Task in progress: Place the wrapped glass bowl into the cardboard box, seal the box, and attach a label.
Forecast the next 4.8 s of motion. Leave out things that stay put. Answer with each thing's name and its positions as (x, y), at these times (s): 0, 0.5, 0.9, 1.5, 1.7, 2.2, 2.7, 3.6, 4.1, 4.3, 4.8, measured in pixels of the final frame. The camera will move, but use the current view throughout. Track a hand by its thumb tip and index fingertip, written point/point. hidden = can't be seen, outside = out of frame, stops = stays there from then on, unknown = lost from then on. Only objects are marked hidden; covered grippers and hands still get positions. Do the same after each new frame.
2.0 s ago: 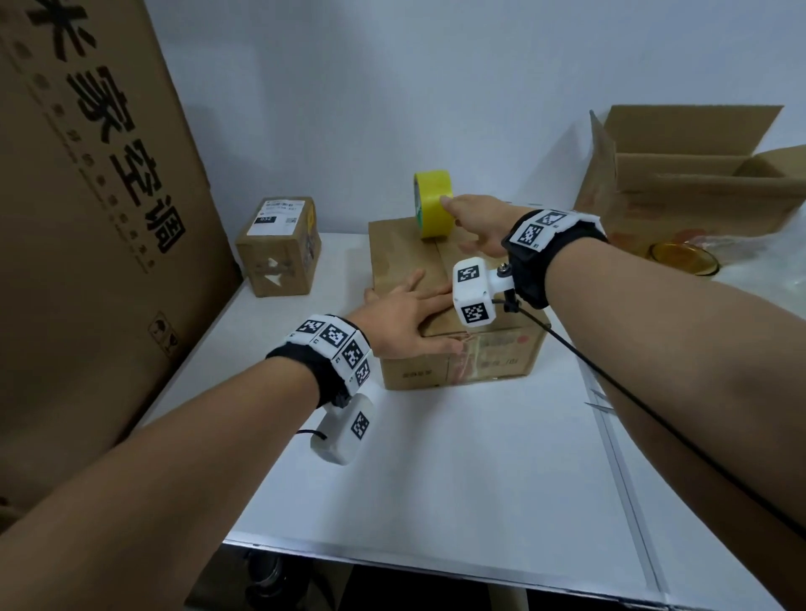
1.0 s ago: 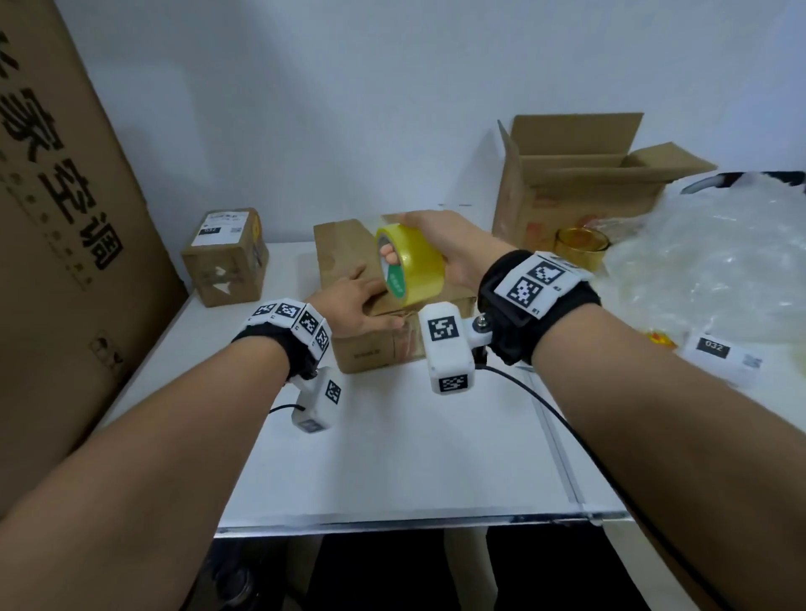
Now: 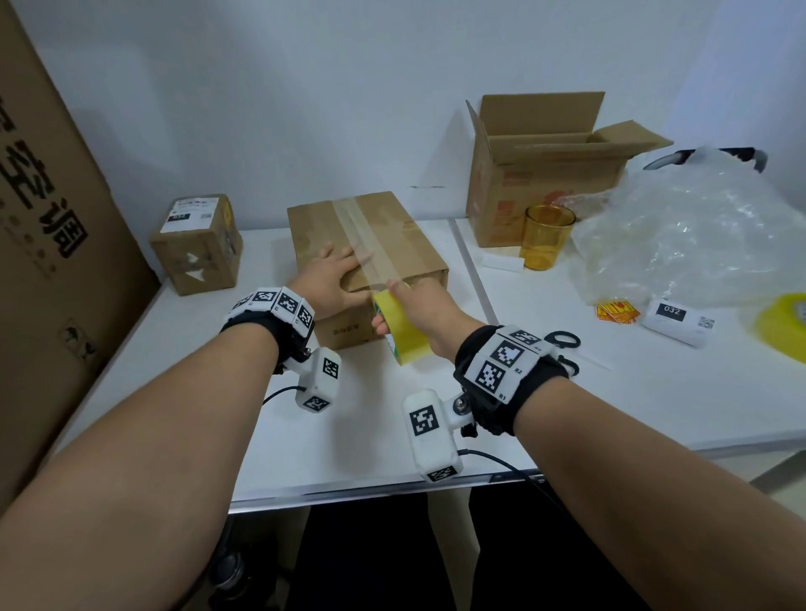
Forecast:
closed brown cardboard box: (365, 262) (365, 262) (365, 267) (353, 273) (351, 269) (344, 266) (358, 255) (358, 253) (393, 246) (392, 247) (403, 248)
yellow tape roll with green core: (401, 326) (397, 338) (402, 346) (421, 330) (419, 327) (419, 332) (411, 332) stops
black-handled scissors: (554, 345) (554, 345) (554, 345) (554, 345) (554, 345) (554, 345) hidden hidden (540, 348) (539, 343) (500, 252)
left hand: (370, 294)/(368, 250) (379, 297)/(358, 255) (351, 302)/(342, 254) (323, 239)/(309, 232) (345, 244)/(325, 232) (390, 279)/(378, 254) (399, 262)/(379, 268) (399, 289)/(382, 252) (418, 282)/(407, 246) (417, 282)/(407, 245) (413, 283)/(412, 239)
right hand: (390, 279)/(380, 304) (391, 293)/(385, 315) (391, 301)/(398, 314) (400, 295)/(400, 307) (398, 294)/(403, 302) (395, 298)/(395, 305) (407, 314)/(398, 322) (434, 295)/(430, 304) (554, 345)/(548, 345) (553, 356)/(560, 346) (501, 275)/(503, 251)

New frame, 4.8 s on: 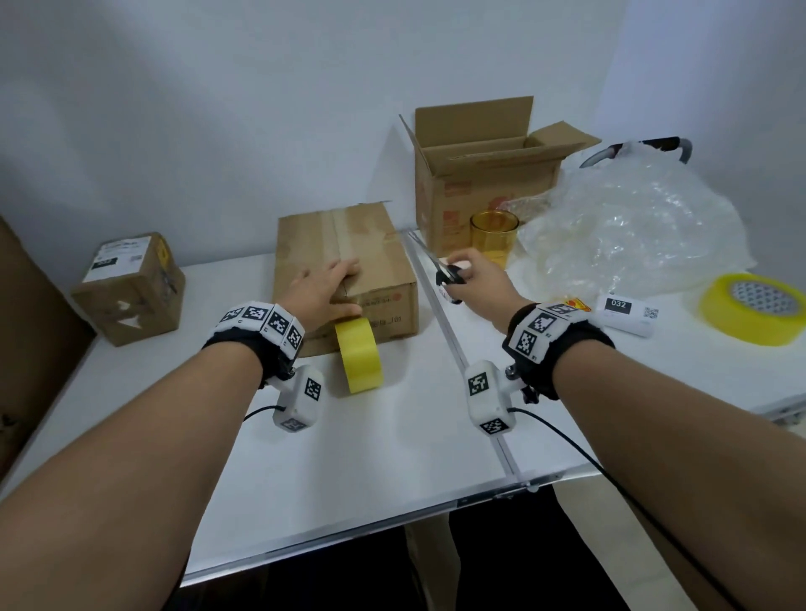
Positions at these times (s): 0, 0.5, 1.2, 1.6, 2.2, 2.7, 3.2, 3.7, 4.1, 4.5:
yellow tape roll with green core: (358, 353) (358, 353) (357, 357) (351, 375) (344, 379) (343, 379) (343, 379) (343, 377) (340, 386) (314, 371)
black-handled scissors: (440, 267) (348, 274) (342, 279) (342, 276) (348, 269) (397, 315) (381, 327) (384, 327) (386, 331) (404, 348)
left hand: (361, 306)/(355, 261) (309, 290)/(314, 323) (364, 326)/(366, 345) (369, 331)/(349, 365) (352, 335)/(349, 341) (353, 332)/(355, 342) (351, 332)/(354, 343) (351, 329)/(352, 342) (349, 345)/(350, 347) (328, 337)/(330, 322)
right hand: (447, 289)/(447, 264) (356, 289)/(354, 265) (357, 299)/(352, 271) (357, 295)/(351, 271) (353, 286)/(346, 262) (396, 333)/(411, 334) (377, 343)/(395, 345) (385, 348)/(394, 343) (381, 351)/(389, 347) (425, 362)/(406, 348)

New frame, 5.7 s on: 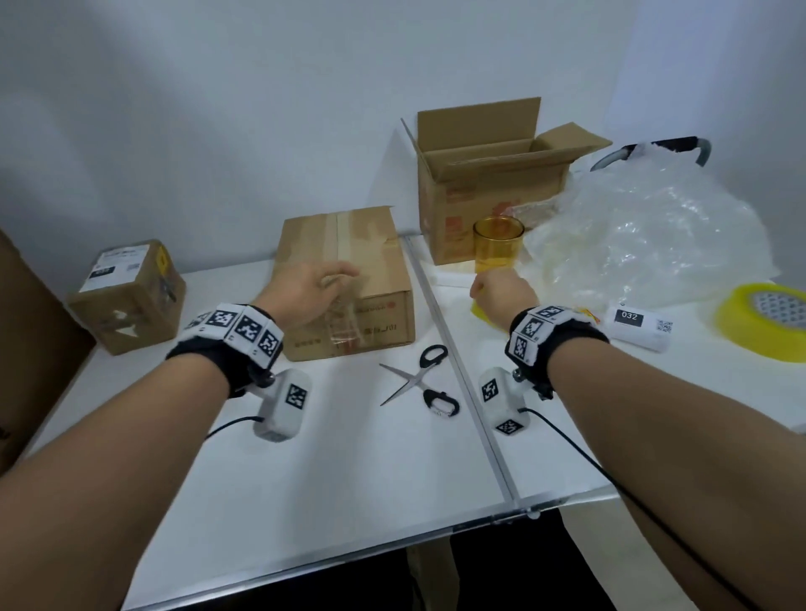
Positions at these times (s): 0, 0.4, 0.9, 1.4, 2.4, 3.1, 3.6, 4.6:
closed brown cardboard box: (343, 280) (343, 280) (343, 280) (343, 280) (275, 308) stops
left hand: (347, 278)/(360, 269) (341, 291)/(354, 280) (338, 279)/(357, 281) (340, 286)/(355, 279) (366, 325)/(345, 280) (445, 302)/(463, 306) (472, 302)/(488, 308) (470, 295)/(485, 299)
right hand: (489, 294)/(473, 297) (460, 285)/(441, 278) (335, 324)/(316, 318) (362, 347)/(344, 349) (372, 274)/(360, 302) (562, 322)/(560, 305) (562, 318)/(575, 317) (541, 279)/(560, 295)

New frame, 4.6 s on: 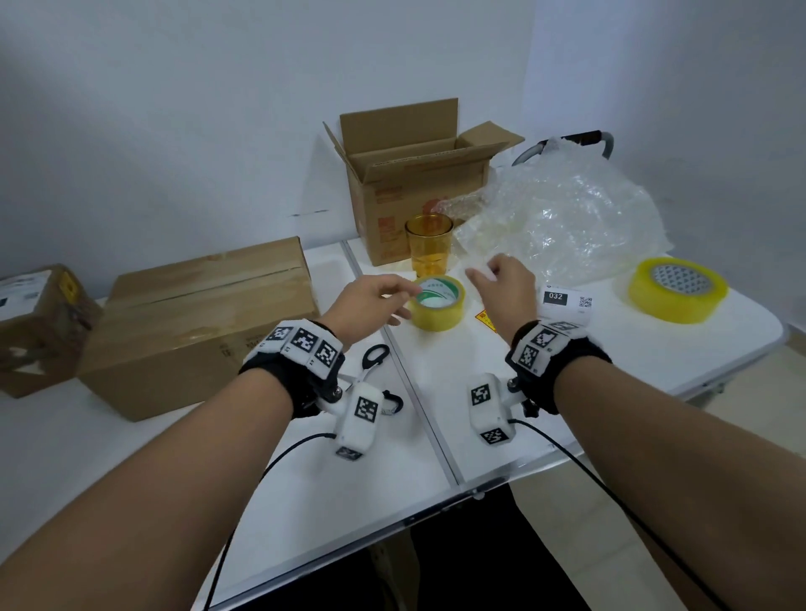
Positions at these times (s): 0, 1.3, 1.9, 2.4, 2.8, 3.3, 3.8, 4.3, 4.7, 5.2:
left hand: (402, 290)/(418, 293) (273, 343)/(282, 340) (291, 357)/(295, 360) (290, 357)/(292, 361) (302, 348)/(307, 355) stops
right hand: (469, 269)/(488, 282) (323, 329)/(319, 330) (324, 334)/(317, 337) (322, 328)/(319, 310) (311, 340)/(303, 335) (313, 338)/(304, 338) (313, 340)/(304, 340) (312, 339)/(303, 341) (312, 338)/(303, 338) (313, 338)/(310, 342)

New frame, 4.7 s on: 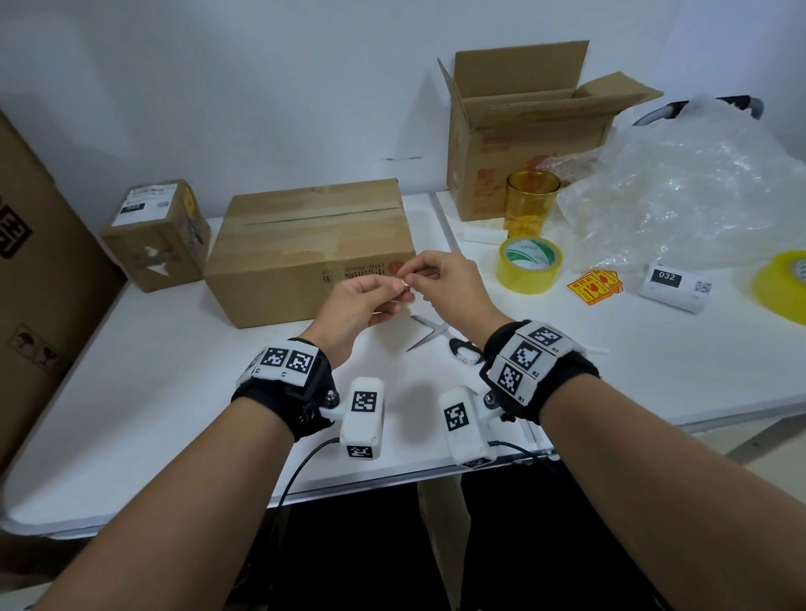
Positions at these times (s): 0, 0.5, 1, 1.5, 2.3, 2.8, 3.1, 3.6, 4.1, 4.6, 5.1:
red and yellow fragile sticker: (407, 285) (409, 284) (470, 291) (544, 262) (533, 248) (448, 256) (406, 264) (379, 285) (391, 287) (394, 285) (396, 280)
left hand: (401, 285)/(408, 290) (402, 283)/(407, 290) (387, 302)/(388, 307) (493, 271)/(484, 286) (534, 259)/(524, 251) (443, 257)/(443, 255) (388, 264)/(392, 261) (360, 285)/(359, 282) (333, 279)/(347, 258) (366, 276)/(379, 238) (376, 270)/(379, 237)
right hand: (409, 276)/(401, 275) (410, 276)/(407, 279) (483, 279)/(475, 282) (573, 272)/(563, 269) (542, 252)/(536, 253) (460, 244)/(451, 246) (435, 242)/(438, 239) (396, 273)/(397, 271) (407, 276)/(408, 274) (413, 276)/(424, 253) (413, 269)/(430, 243)

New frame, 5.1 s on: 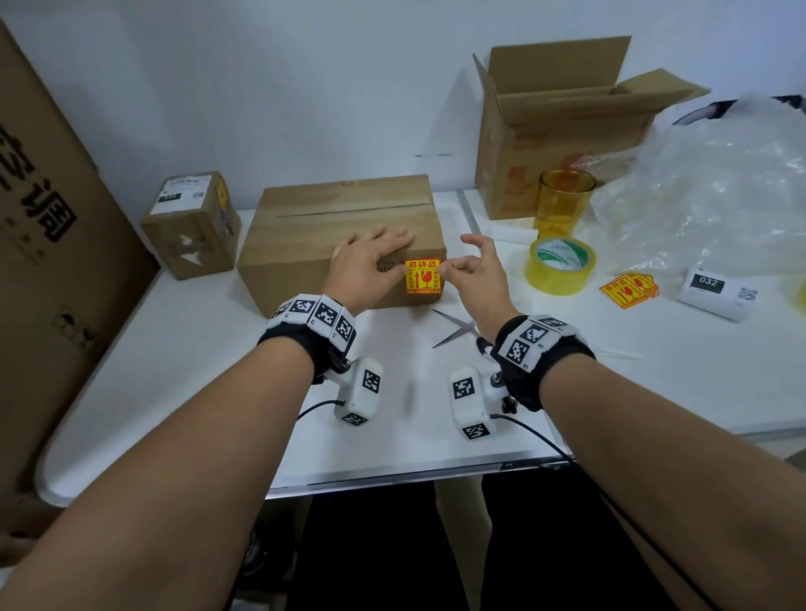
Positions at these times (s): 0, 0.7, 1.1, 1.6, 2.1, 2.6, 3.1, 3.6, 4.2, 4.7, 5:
left hand: (405, 265)/(409, 232) (406, 257)/(410, 231) (406, 257)/(409, 230) (405, 257)/(410, 233) (405, 258)/(410, 232) (406, 259)/(410, 234) (433, 269)/(415, 232) (415, 286)/(418, 226) (421, 274)/(419, 223) (405, 278)/(419, 224) (431, 253)/(474, 221)
right hand: (442, 265)/(461, 239) (441, 262)/(455, 241) (442, 263)/(455, 243) (418, 265)/(440, 231) (431, 260)/(432, 229) (432, 286)/(432, 233) (442, 281)/(433, 233) (436, 279)/(433, 233) (433, 276)/(432, 234) (438, 275)/(433, 234) (474, 263)/(466, 218)

